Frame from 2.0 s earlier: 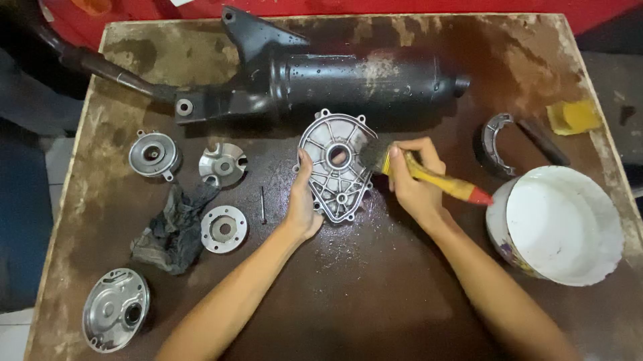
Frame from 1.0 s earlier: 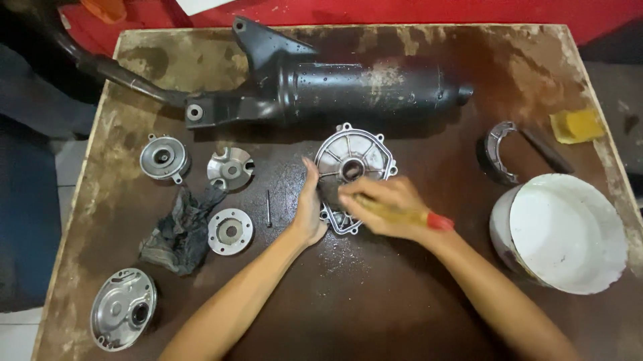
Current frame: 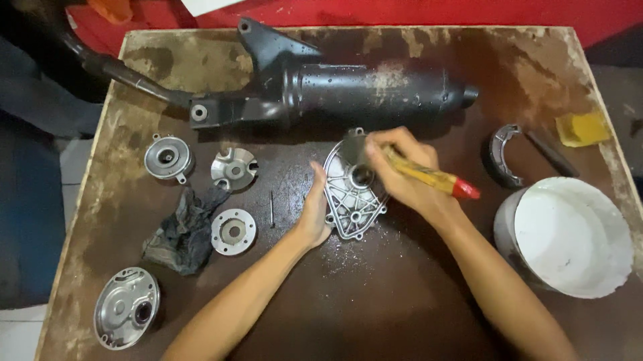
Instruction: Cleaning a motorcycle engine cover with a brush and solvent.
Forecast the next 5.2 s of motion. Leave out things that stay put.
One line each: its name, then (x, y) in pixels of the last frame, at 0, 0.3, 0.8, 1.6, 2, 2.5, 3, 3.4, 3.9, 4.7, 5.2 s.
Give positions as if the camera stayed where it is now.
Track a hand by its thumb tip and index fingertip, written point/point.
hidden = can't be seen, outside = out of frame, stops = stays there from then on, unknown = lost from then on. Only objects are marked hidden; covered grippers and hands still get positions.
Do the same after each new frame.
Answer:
ribbed silver engine cover: (356, 185) (356, 184) (360, 180) (342, 171) (344, 176) (343, 175) (344, 176) (341, 172) (346, 170) (344, 172) (344, 175)
yellow brush with red tip: (410, 170) (407, 174) (389, 228) (418, 205) (421, 209) (417, 214) (415, 224) (428, 190) (428, 191) (426, 196) (417, 207)
left hand: (312, 164)/(350, 164) (312, 166)/(318, 166) (312, 164)/(354, 165) (297, 159)/(331, 151) (302, 165)/(333, 155) (300, 164)/(312, 155) (299, 161)/(325, 154) (299, 160)/(313, 154) (303, 160)/(323, 152) (303, 162)/(308, 155) (304, 165)/(306, 156)
right hand: (371, 147)/(372, 143) (364, 157)/(364, 151) (350, 220)/(346, 211) (384, 178)/(387, 176) (382, 193)/(385, 195) (376, 201)/(381, 203) (377, 209)/(378, 204) (393, 164)/(396, 163) (388, 171)/(391, 172) (390, 176)/(392, 175) (375, 194)/(383, 193)

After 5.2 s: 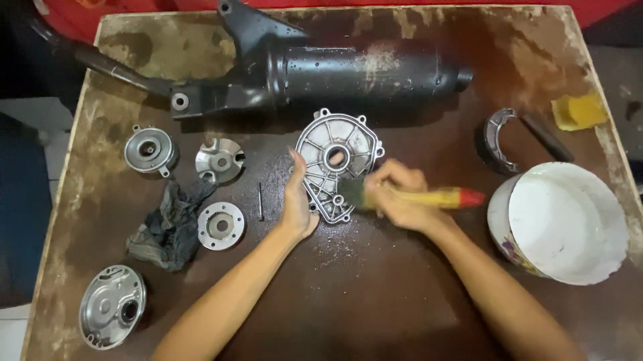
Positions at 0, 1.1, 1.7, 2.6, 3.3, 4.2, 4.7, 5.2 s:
ribbed silver engine cover: (337, 165) (334, 164) (333, 160) (332, 160) (347, 167) (353, 179) (352, 176) (347, 169)
yellow brush with red tip: (412, 198) (411, 199) (421, 189) (415, 195) (402, 185) (404, 170) (403, 184) (384, 229)
left hand: (295, 156)/(297, 146) (288, 152)/(311, 144) (282, 152)/(310, 141) (283, 150)/(304, 140) (304, 155)/(317, 149) (306, 155)/(351, 152) (305, 157)/(319, 150) (290, 154)/(332, 147)
right hand: (369, 185)/(376, 184) (372, 184)/(374, 187) (387, 162)/(390, 163) (378, 165)/(382, 164) (354, 165)/(355, 160) (358, 142)/(361, 136) (354, 171)/(356, 161) (342, 222)/(340, 213)

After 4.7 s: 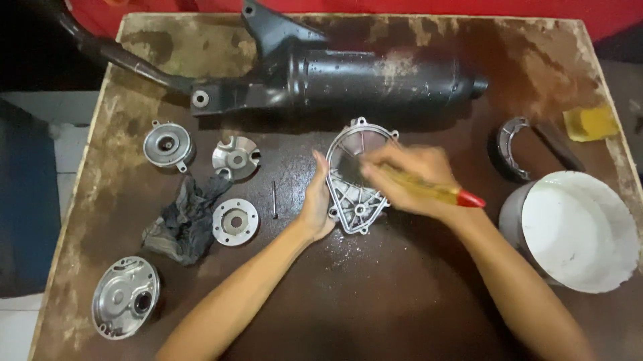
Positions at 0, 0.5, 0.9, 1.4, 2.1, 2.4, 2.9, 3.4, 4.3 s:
ribbed silver engine cover: (360, 176) (355, 169) (335, 147) (344, 163) (346, 164) (345, 162) (349, 168) (354, 170) (271, 168)
yellow brush with red tip: (412, 183) (392, 227) (407, 220) (422, 220) (431, 180) (430, 177) (418, 192) (392, 206) (531, 163)
left hand: (315, 156)/(328, 150) (301, 152)/(341, 148) (277, 146)/(294, 138) (297, 159)/(288, 149) (291, 152)/(329, 140) (294, 154)/(312, 146) (305, 159)/(305, 149) (309, 160)/(346, 155) (216, 163)/(253, 141)
right hand: (363, 170)/(366, 161) (350, 220)/(348, 212) (362, 211)/(363, 204) (376, 202)/(380, 194) (389, 154)/(389, 150) (390, 147)/(393, 138) (370, 181)/(369, 167) (350, 202)/(344, 190) (485, 160)/(488, 159)

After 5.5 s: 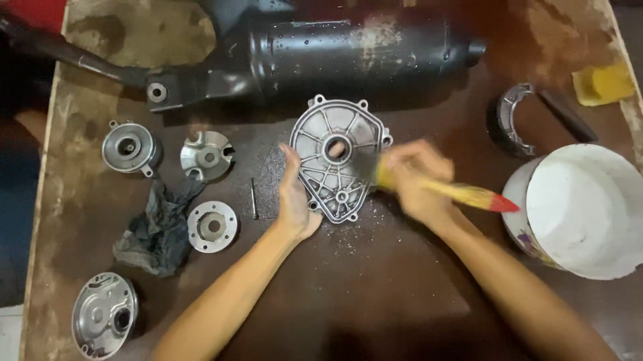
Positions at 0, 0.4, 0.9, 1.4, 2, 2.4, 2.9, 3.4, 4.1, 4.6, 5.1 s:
ribbed silver engine cover: (338, 158) (338, 158) (340, 156) (334, 156) (335, 163) (337, 158) (336, 161) (332, 159) (338, 163) (346, 169) (348, 169)
yellow brush with red tip: (435, 187) (416, 212) (422, 198) (422, 199) (414, 215) (435, 174) (436, 190) (425, 199) (409, 212) (390, 177) (398, 167)
left hand: (282, 152)/(284, 142) (283, 147)/(302, 139) (286, 142)/(313, 133) (279, 145)/(313, 132) (283, 156)/(288, 145) (282, 149)/(313, 137) (284, 158)/(282, 147) (276, 151)/(307, 135) (284, 156)/(295, 145) (291, 152)/(344, 145) (293, 150)/(348, 145)
right hand: (375, 175)/(375, 174) (378, 168)/(382, 171) (393, 154)/(396, 156) (396, 152)/(402, 150) (368, 194)/(371, 188) (386, 157)/(390, 157) (377, 188)/(379, 189) (371, 201)/(371, 200) (371, 159)/(375, 155) (347, 132)/(348, 119) (355, 122)/(356, 109)

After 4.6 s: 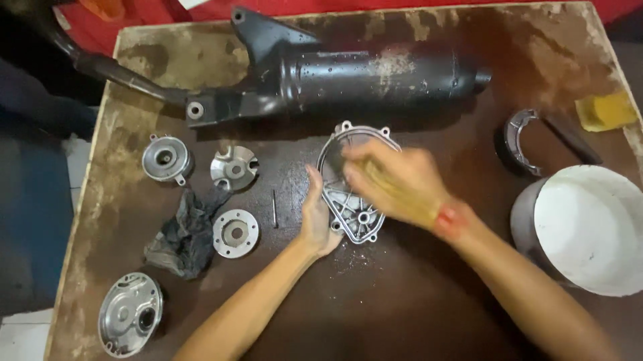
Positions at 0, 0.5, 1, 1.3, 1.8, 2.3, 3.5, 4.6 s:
ribbed silver engine cover: (357, 183) (358, 184) (360, 186) (357, 183) (357, 184) (359, 182) (360, 180) (339, 168)
yellow brush with red tip: (398, 191) (406, 181) (411, 175) (398, 190) (404, 181) (412, 174) (403, 205) (439, 193)
left hand: (305, 167)/(354, 161) (307, 165)/(358, 161) (309, 166)/(357, 159) (305, 166)/(332, 162) (310, 164)/(360, 160) (312, 163)/(351, 155) (306, 163)/(337, 137) (283, 160)/(306, 148)
right hand: (358, 148)/(359, 136) (366, 139)/(366, 127) (366, 141)/(366, 130) (360, 146)/(359, 133) (364, 142)/(360, 131) (368, 140)/(364, 125) (353, 214)/(350, 199) (402, 171)/(401, 171)

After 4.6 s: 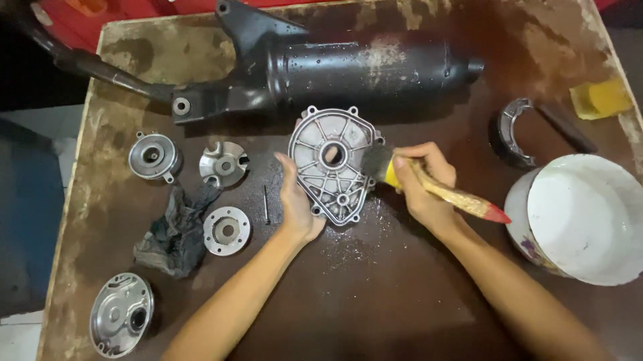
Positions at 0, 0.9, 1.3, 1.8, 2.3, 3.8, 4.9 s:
yellow brush with red tip: (434, 188) (424, 210) (426, 199) (428, 200) (430, 197) (430, 189) (420, 198)
left hand: (276, 157)/(300, 144) (282, 160)/(317, 143) (276, 160)/(307, 145) (280, 165)/(289, 158) (283, 167)/(281, 159) (283, 164)/(280, 156) (281, 162)/(277, 155)
right hand: (396, 166)/(396, 166) (373, 204)/(376, 199) (399, 166)/(404, 161) (402, 166)/(409, 162) (404, 161)/(410, 158) (396, 165)/(404, 160) (394, 165)/(404, 157)

